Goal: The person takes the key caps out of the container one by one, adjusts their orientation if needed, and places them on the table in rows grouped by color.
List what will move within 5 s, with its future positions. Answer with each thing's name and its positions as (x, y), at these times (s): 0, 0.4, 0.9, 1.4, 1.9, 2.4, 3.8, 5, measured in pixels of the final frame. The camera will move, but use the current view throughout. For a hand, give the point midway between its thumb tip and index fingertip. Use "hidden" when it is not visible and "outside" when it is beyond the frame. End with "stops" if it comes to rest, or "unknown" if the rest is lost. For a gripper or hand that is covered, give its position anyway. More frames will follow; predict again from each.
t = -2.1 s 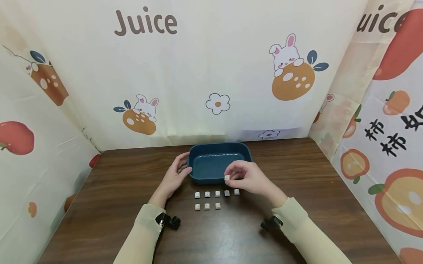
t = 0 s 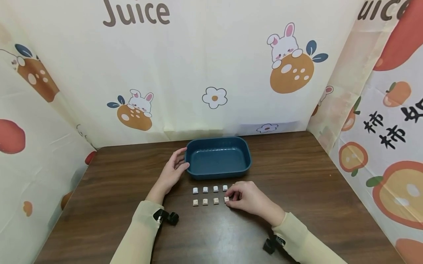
right hand: (226, 203) (226, 202) (226, 202) (231, 187) (234, 160) (229, 157) (210, 171) (209, 169)

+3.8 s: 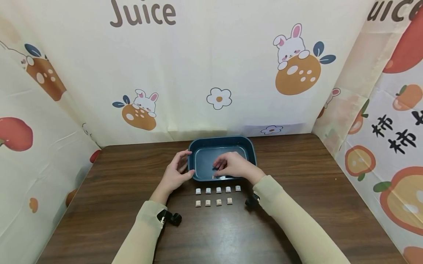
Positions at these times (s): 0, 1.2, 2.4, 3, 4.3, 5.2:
cream key cap: hidden hidden (216, 162) (215, 161) (226, 164) (240, 192)
right hand: (214, 172) (212, 170) (213, 165) (212, 162) (225, 167) (239, 195)

